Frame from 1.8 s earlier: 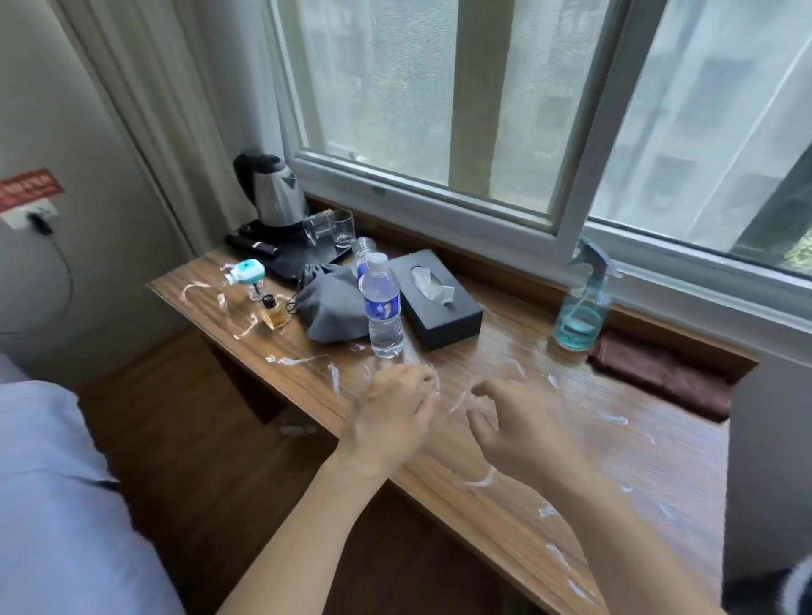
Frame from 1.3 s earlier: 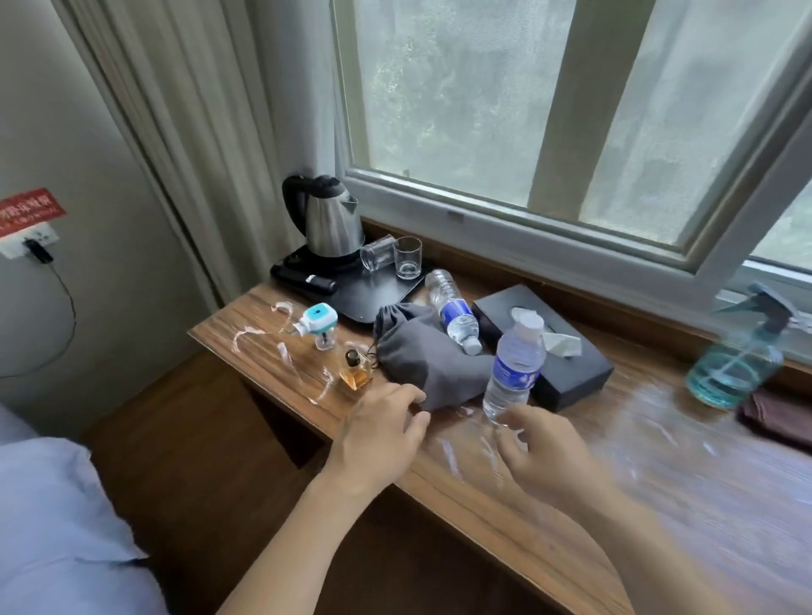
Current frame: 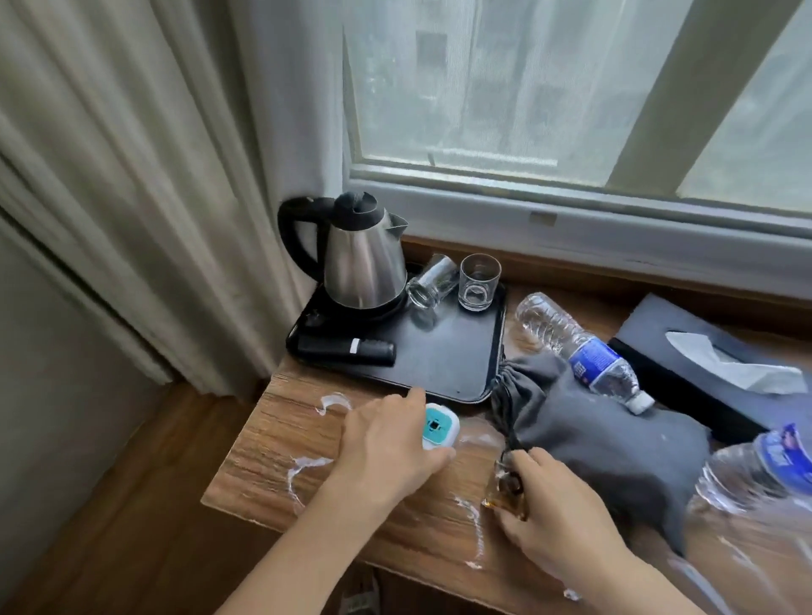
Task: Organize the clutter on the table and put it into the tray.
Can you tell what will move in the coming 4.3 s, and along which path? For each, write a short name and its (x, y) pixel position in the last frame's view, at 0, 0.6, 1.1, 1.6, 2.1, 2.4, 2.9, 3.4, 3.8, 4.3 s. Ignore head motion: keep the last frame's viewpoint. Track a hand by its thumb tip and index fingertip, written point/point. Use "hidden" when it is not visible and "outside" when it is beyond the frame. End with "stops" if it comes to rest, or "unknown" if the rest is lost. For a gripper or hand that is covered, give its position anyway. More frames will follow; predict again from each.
white and teal plug-in mosquito repeller: (438, 427) (380, 345) (394, 302) (381, 281) (386, 308) stops
small amber perfume bottle: (506, 489) (441, 360) (407, 352) stops
water bottle with blue label: (584, 353) (584, 353) (584, 353) (584, 353) (588, 353) (579, 353) (595, 334) (448, 273) (448, 281) (443, 283)
water bottle with blue label: (765, 469) (765, 469) (765, 469) (765, 469) (765, 469) (804, 464) outside (517, 270) (491, 280) (489, 280)
left hand: (460, 440)/(421, 403) (381, 360)/(361, 342) (393, 311)/(377, 296) (414, 328)/(390, 300) (580, 354)/(588, 336) (573, 354)/(605, 339) (587, 344)/(597, 304) (477, 282)/(443, 252) (474, 289)/(441, 260) (461, 302)/(433, 258)
right hand: (487, 505)/(498, 470) (428, 374)/(443, 354) (404, 363)/(411, 345) (557, 415)/(573, 391) (725, 497)/(765, 520) (719, 462)/(793, 465) (746, 414)/outside (488, 295)/(511, 269) (470, 301)/(491, 280) (500, 330)/(519, 304)

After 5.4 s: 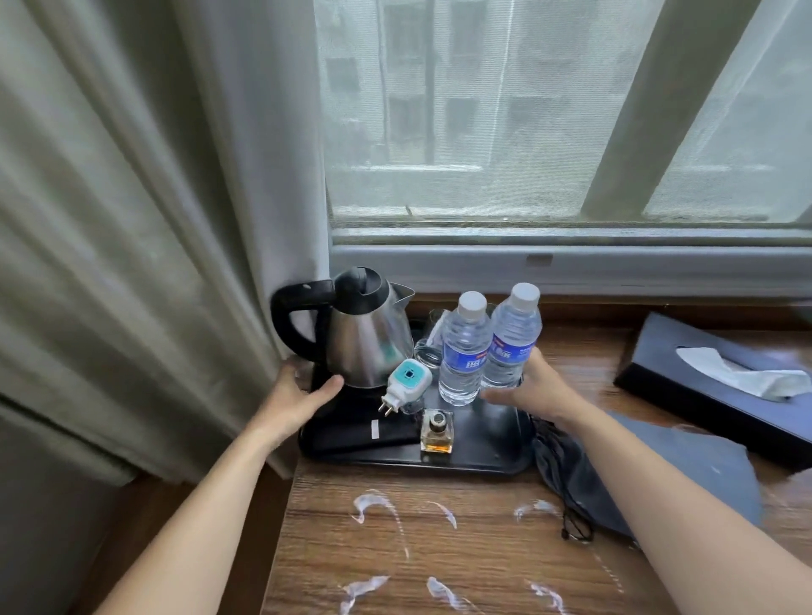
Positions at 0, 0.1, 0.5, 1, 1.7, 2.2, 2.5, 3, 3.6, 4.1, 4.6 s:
white and teal plug-in mosquito repeller: (406, 384) (406, 384) (407, 385) (404, 378) (486, 384) (782, 484) outside outside outside outside outside
small amber perfume bottle: (436, 432) (436, 432) (437, 430) (432, 424) (519, 458) outside outside outside outside outside outside
water bottle with blue label: (464, 350) (464, 350) (467, 351) (466, 344) (581, 346) outside outside outside outside outside outside
water bottle with blue label: (511, 339) (511, 339) (513, 336) (516, 330) (667, 339) outside outside hidden hidden outside outside
black tray with kettle and glasses: (416, 406) (417, 405) (417, 403) (411, 399) (488, 415) (788, 534) outside outside outside outside outside
left hand: (339, 381)/(313, 365) (345, 380)/(320, 360) (351, 373)/(321, 348) (346, 366)/(319, 340) (414, 356)/(385, 321) (646, 402)/(618, 361) outside outside outside outside outside
right hand: (488, 400)/(489, 361) (474, 394)/(486, 348) (474, 388)/(483, 351) (468, 381)/(480, 347) (573, 409)/(597, 376) outside outside outside outside outside outside

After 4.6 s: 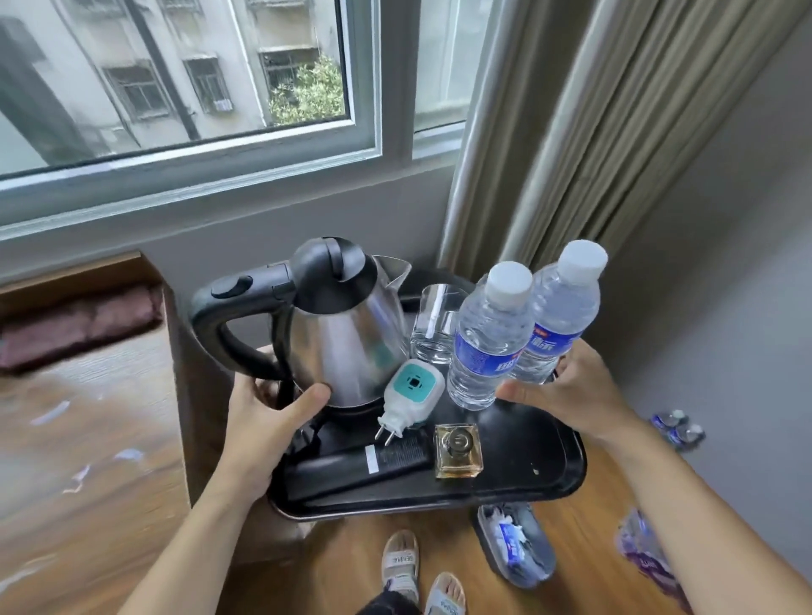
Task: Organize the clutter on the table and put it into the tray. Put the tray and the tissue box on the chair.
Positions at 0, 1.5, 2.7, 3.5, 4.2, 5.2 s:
white and teal plug-in mosquito repeller: (411, 394) (430, 382) (415, 391) stops
small amber perfume bottle: (457, 450) (456, 404) (436, 407) stops
water bottle with blue label: (488, 337) (454, 345) (436, 360) stops
water bottle with blue label: (556, 313) (475, 324) (453, 342) stops
black tray with kettle and glasses: (425, 421) (432, 365) (414, 377) (401, 387) stops
left hand: (326, 393)/(296, 359) (394, 402)/(374, 382) (384, 403)/(368, 406) (386, 406)/(353, 415) (380, 387)/(354, 384) outside
right hand: (499, 393)/(509, 342) (462, 362)/(465, 342) (442, 373)/(443, 354) (449, 380)/(464, 366) (400, 377)/(409, 361) outside

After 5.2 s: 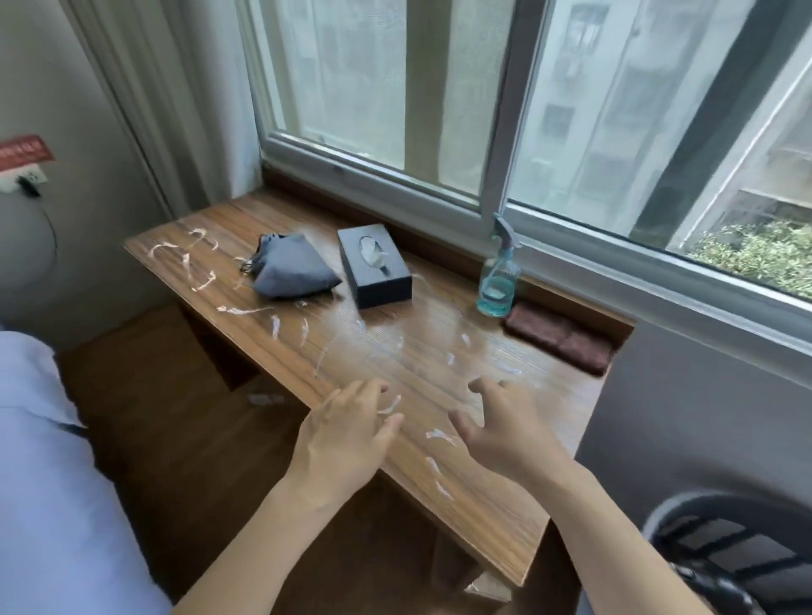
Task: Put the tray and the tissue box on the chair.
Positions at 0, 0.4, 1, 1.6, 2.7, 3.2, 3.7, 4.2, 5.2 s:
gray drawstring pouch: (292, 268) (292, 268) (292, 268) (306, 287) (384, 258) (527, 407) (784, 533) outside outside
black tissue box: (374, 264) (374, 264) (362, 252) (372, 262) (450, 336) (624, 537) outside outside outside
left hand: (403, 406)/(390, 376) (325, 336)/(318, 315) (287, 239)/(283, 233) (279, 241)/(272, 238) (383, 209)/(388, 201) (571, 344)/(583, 336) outside outside outside
right hand: (451, 405)/(470, 379) (372, 344)/(393, 330) (331, 261)/(370, 236) (343, 271)/(373, 262) (390, 331)/(453, 332) (541, 524)/(641, 550) outside outside outside

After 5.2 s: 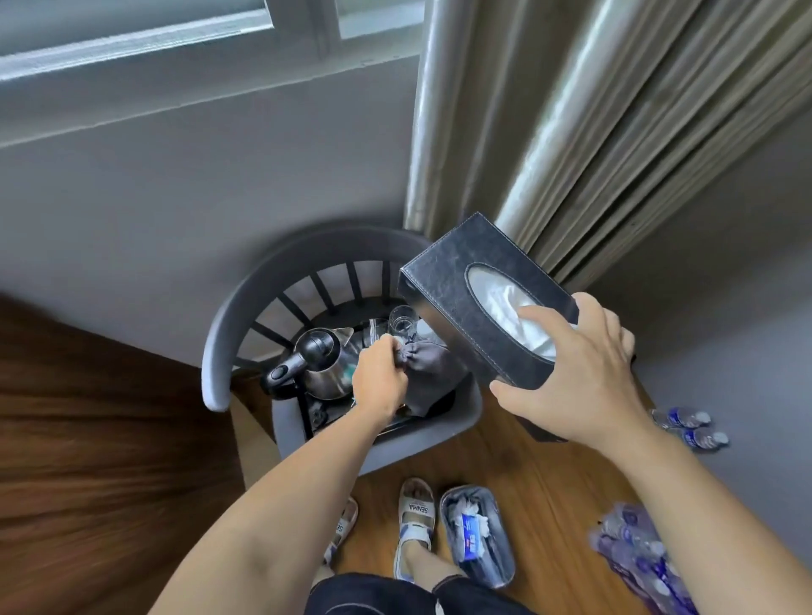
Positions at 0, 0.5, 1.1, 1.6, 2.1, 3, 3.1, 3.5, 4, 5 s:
black tissue box: (505, 320) (477, 313) (328, 297) (296, 443) (326, 455) (329, 454) (328, 454) (329, 455) (304, 460) (304, 460)
left hand: (387, 370)/(397, 357) (371, 358)/(363, 339) (253, 311)/(264, 320) (228, 468)/(246, 471) (273, 475)/(282, 467) (281, 464)/(276, 466) (285, 464)/(275, 463) (285, 466)/(267, 461) (298, 460)/(280, 437) outside
right hand: (495, 387)/(519, 315) (476, 380)/(490, 309) (372, 356)/(347, 293) (332, 496)/(313, 436) (348, 495)/(339, 451) (348, 490)/(348, 445) (346, 490)/(348, 445) (347, 488)/(351, 446) (334, 464)/(339, 427) outside

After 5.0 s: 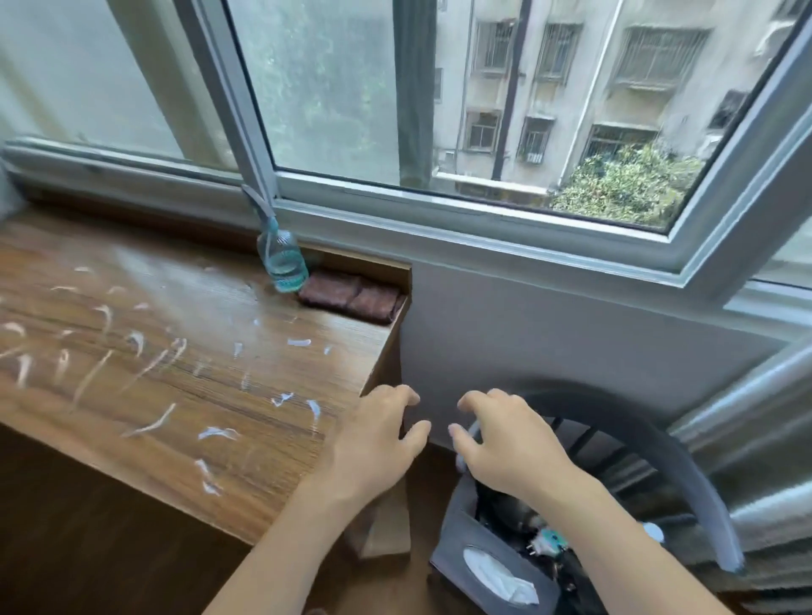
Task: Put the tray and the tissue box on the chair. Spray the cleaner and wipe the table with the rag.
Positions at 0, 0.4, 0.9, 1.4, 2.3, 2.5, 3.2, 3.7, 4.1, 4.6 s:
teal spray bottle: (279, 249) (279, 249) (279, 249) (279, 249) (272, 256) (230, 244) (131, 276) (143, 268) (113, 283) (136, 355)
brown rag: (350, 297) (350, 297) (350, 297) (350, 297) (350, 297) (350, 297) (327, 286) (328, 295) (334, 295) (365, 297)
left hand: (427, 415)/(419, 389) (274, 348)/(278, 329) (181, 323)/(190, 308) (215, 245)/(214, 233) (269, 225)/(258, 202) (229, 217)/(223, 188) (137, 244)/(140, 219) (146, 233)/(149, 203) (134, 242)/(121, 220) (173, 298)/(171, 301)
right hand: (448, 418)/(454, 393) (295, 355)/(312, 340) (217, 341)/(240, 330) (227, 319)/(249, 311) (251, 306)/(273, 313) (281, 304)/(304, 304) (314, 286)/(347, 285) (301, 302)/(327, 299) (308, 297)/(338, 291) (339, 301)/(369, 291)

